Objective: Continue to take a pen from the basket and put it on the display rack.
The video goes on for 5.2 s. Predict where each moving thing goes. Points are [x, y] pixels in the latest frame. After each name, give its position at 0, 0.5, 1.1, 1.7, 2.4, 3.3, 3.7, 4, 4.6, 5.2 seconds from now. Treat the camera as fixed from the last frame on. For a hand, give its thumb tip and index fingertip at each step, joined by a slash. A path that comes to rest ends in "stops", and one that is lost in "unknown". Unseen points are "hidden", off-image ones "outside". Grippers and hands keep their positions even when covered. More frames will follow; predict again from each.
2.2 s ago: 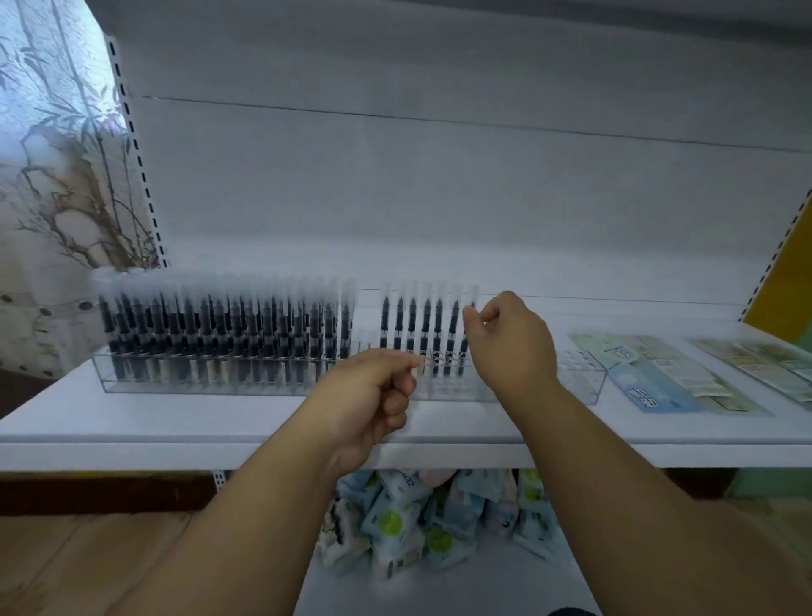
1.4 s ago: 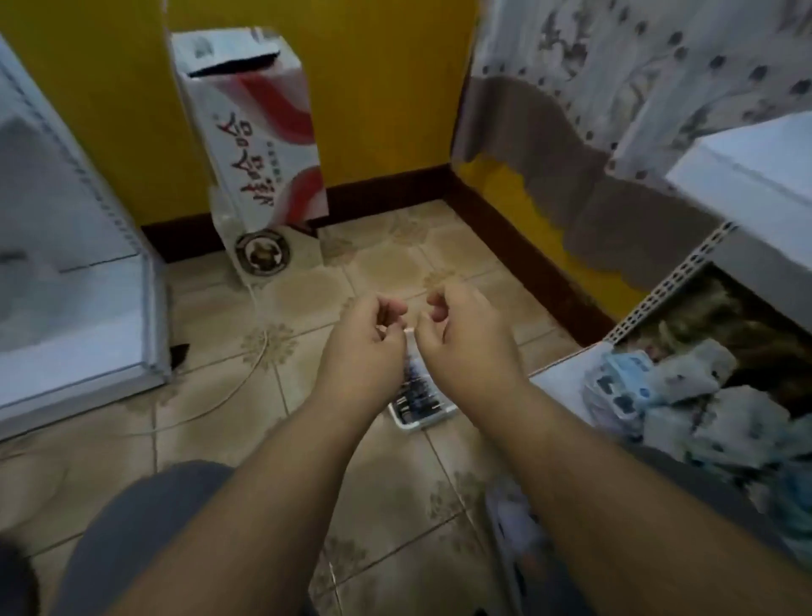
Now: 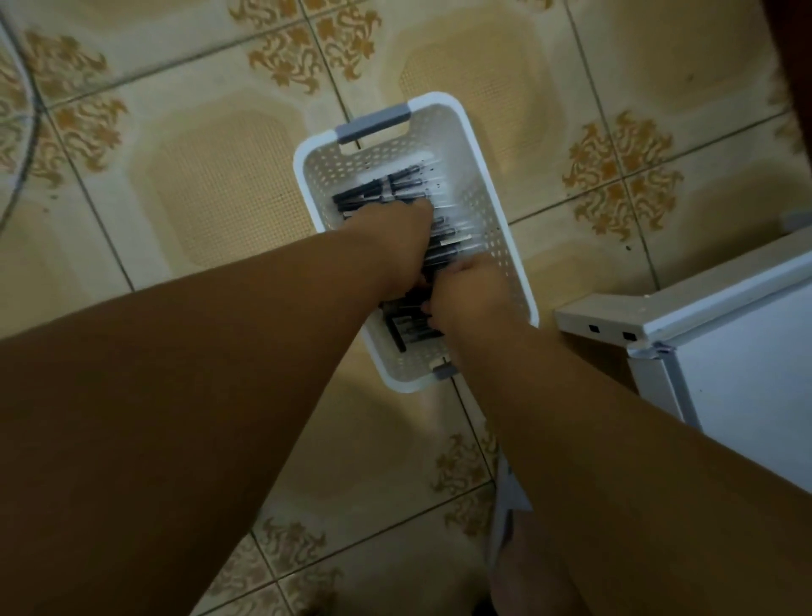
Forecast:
bunch of black pens: [425, 235] [425, 197] outside hidden hidden hidden hidden hidden hidden hidden
left hand: [420, 278]/[416, 222] [415, 232]/[404, 194] outside unknown
right hand: [434, 279]/[429, 281] [423, 261]/[429, 267] [563, 187]/[571, 189] unknown

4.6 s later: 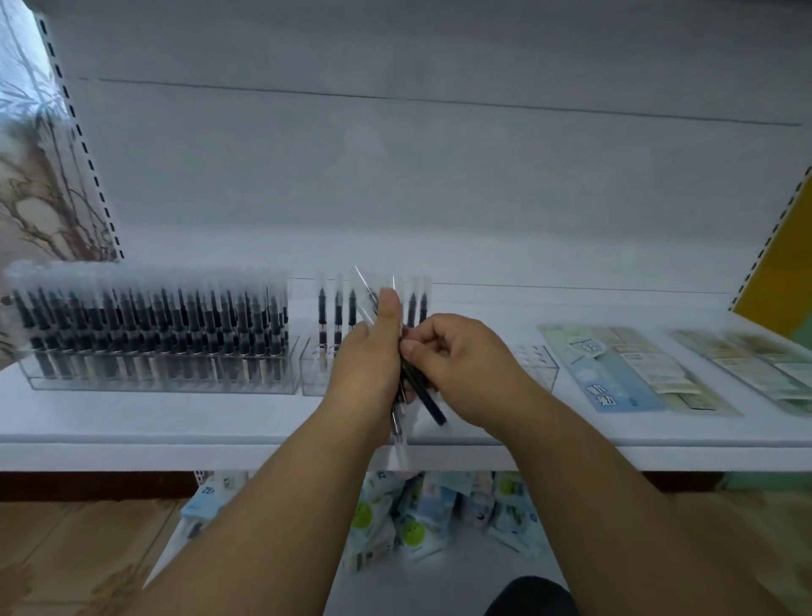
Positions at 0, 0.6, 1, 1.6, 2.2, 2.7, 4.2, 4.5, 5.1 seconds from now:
bunch of black pens: [393, 362] [381, 366] [366, 372] [377, 376] [398, 370] [399, 372] [401, 375] [430, 380] [421, 385]
black pen with clear cap: [416, 381] [483, 274] [458, 293] [439, 322] [453, 316] stops
black pen with clear cap: hidden hidden hidden hidden [420, 375] [497, 296] [469, 319] stops
black pen with clear cap: hidden hidden hidden hidden hidden hidden hidden [440, 359] [481, 323]
left hand: [383, 281]/[415, 326] [373, 298]/[389, 325] [357, 305]/[375, 331] [366, 307]/[384, 332] [394, 291]/[397, 319] [373, 291]/[404, 326] [378, 298]/[413, 333] [417, 307]/[455, 338] [418, 326]/[426, 343]
right hand: [402, 340]/[405, 351] [472, 290]/[473, 301] [453, 306]/[457, 314] [439, 335]/[450, 339] [403, 361]/[409, 364] [481, 309]/[483, 303] [453, 329]/[461, 324] [425, 324]/[429, 335] [485, 288]/[476, 294]

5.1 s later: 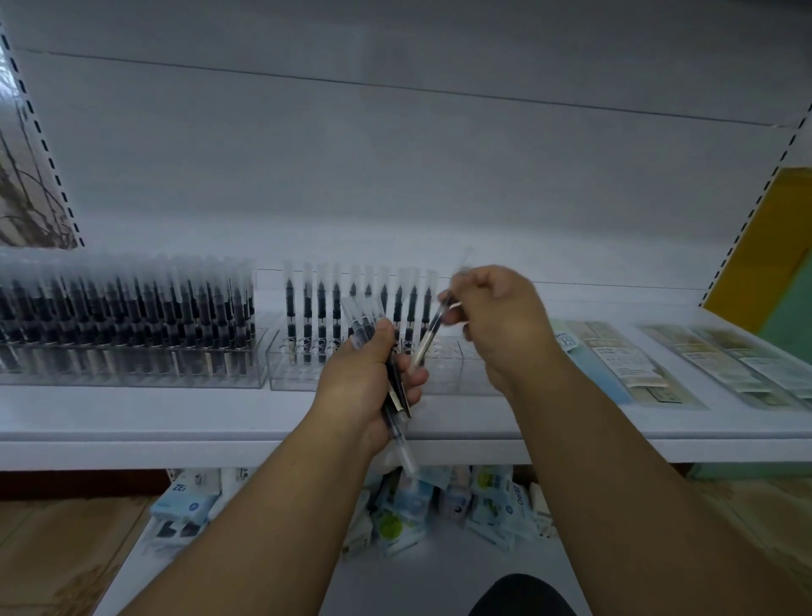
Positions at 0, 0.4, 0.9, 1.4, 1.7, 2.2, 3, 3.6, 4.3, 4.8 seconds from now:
bunch of black pens: [391, 378] [385, 376] [383, 379] [399, 373] [424, 385] [401, 390] [398, 385] [407, 379] [423, 385] [419, 385]
black pen with clear cap: [440, 314] [453, 288] [445, 309] stops
black pen with clear cap: hidden hidden hidden hidden [438, 379] [480, 300] [475, 293] [475, 308] stops
left hand: [388, 318]/[397, 336] [384, 314]/[393, 334] [383, 317]/[392, 335] [401, 316]/[411, 327] [442, 336]/[451, 342] [416, 348]/[416, 352] [414, 343]/[414, 347] [419, 326]/[424, 339] [445, 337]/[451, 343] [438, 341]/[437, 341]
right hand: [456, 280]/[447, 286] [463, 262]/[465, 268] [451, 289]/[452, 297] [442, 289]/[444, 300] [425, 307]/[439, 336] [501, 242]/[498, 262] [483, 262]/[490, 264] [463, 291]/[474, 286] [509, 263]/[493, 283] [481, 289]/[481, 295]

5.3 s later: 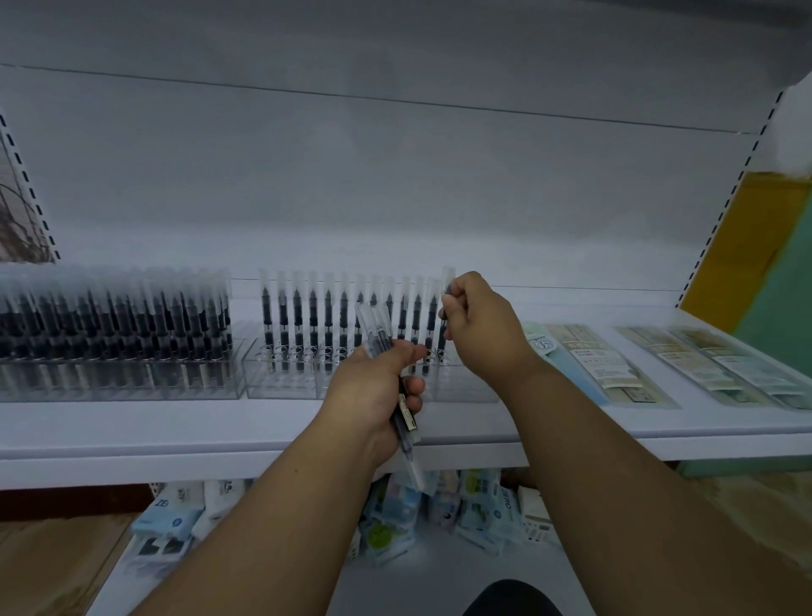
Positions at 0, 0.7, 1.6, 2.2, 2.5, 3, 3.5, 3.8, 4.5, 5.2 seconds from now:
bunch of black pens: [397, 394] [400, 376] [440, 388] [419, 389] [419, 388] [395, 327] [354, 316] [380, 348] [395, 356] [433, 372]
black pen with clear cap: hidden hidden [448, 357] [478, 297] [462, 326] [462, 319] stops
black pen with clear cap: hidden hidden hidden hidden hidden [412, 363] [434, 305] [515, 280] [486, 315] [475, 323]
left hand: [411, 345]/[407, 346] [378, 290]/[414, 325] [425, 307]/[461, 363] [401, 310]/[432, 352] [400, 311]/[431, 350] [354, 257]/[398, 289] [350, 283]/[376, 315] [384, 312]/[399, 343] [399, 318]/[418, 345] [431, 319]/[462, 344]
right hand: [447, 297]/[448, 306] [420, 324]/[425, 335] [454, 312]/[476, 340] [482, 276]/[488, 290] [463, 312]/[473, 328] [425, 330]/[424, 351] [459, 309]/[455, 309] [539, 258]/[525, 268] [490, 294]/[488, 306] [475, 294]/[473, 305]

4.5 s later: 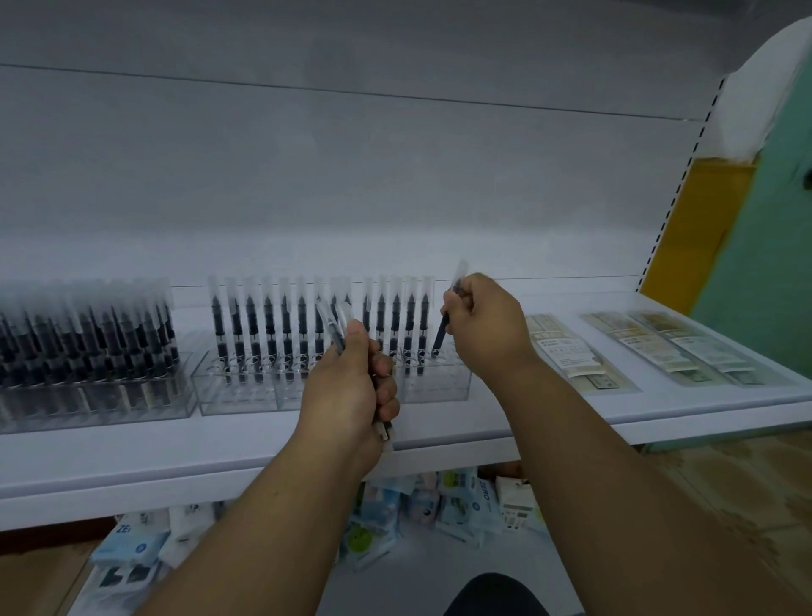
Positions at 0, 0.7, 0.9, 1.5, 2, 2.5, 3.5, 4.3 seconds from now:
bunch of black pens: [353, 362] [394, 376] [415, 378] [400, 377] [399, 374] [401, 374] hidden hidden
black pen with clear cap: hidden hidden [423, 365] [456, 316] [453, 314] [452, 322] stops
black pen with clear cap: hidden hidden hidden hidden hidden hidden [126, 438] [165, 433]
left hand: [356, 321]/[376, 349] [389, 320]/[422, 344] [420, 320]/[451, 348] [409, 332]/[436, 355] [407, 333]/[435, 354] [411, 332]/[439, 352] [116, 389]/[150, 414] [157, 395]/[189, 399]
right hand: [451, 291]/[449, 302] [434, 292]/[433, 304] [422, 299]/[421, 333] [461, 277]/[465, 301] [452, 282]/[457, 302] [451, 307]/[460, 318] [213, 257]/[212, 289] [184, 295]/[218, 325]

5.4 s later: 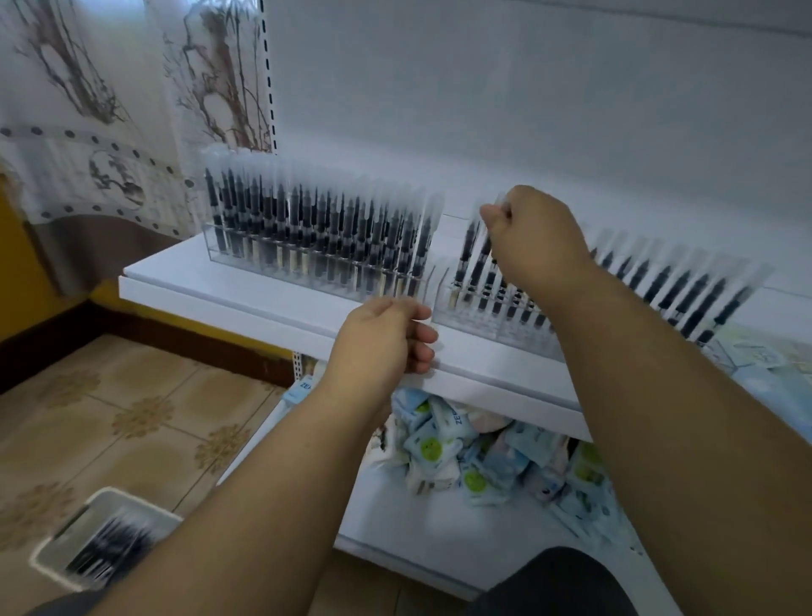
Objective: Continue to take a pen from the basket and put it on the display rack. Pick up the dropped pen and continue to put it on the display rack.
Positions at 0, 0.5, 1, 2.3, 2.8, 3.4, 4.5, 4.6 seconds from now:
black pen with clear cap: [483, 254] [472, 275] hidden hidden hidden hidden hidden hidden
bunch of black pens: hidden hidden hidden hidden [136, 529] outside [253, 608] [247, 599]
black pen with clear cap: hidden hidden hidden hidden [105, 611] outside hidden hidden
left hand: [408, 308]/[427, 315] [359, 342]/[383, 352] [140, 523]/[154, 501] [142, 575]/[128, 547] [124, 555]/[116, 540] [69, 615]/[61, 612] outside/[255, 605] [253, 614]/[249, 599]
right hand: [488, 201]/[501, 230] [473, 220]/[499, 252] [190, 463]/[208, 458] [153, 547]/[157, 545] [140, 560]/[145, 563] outside outside outside

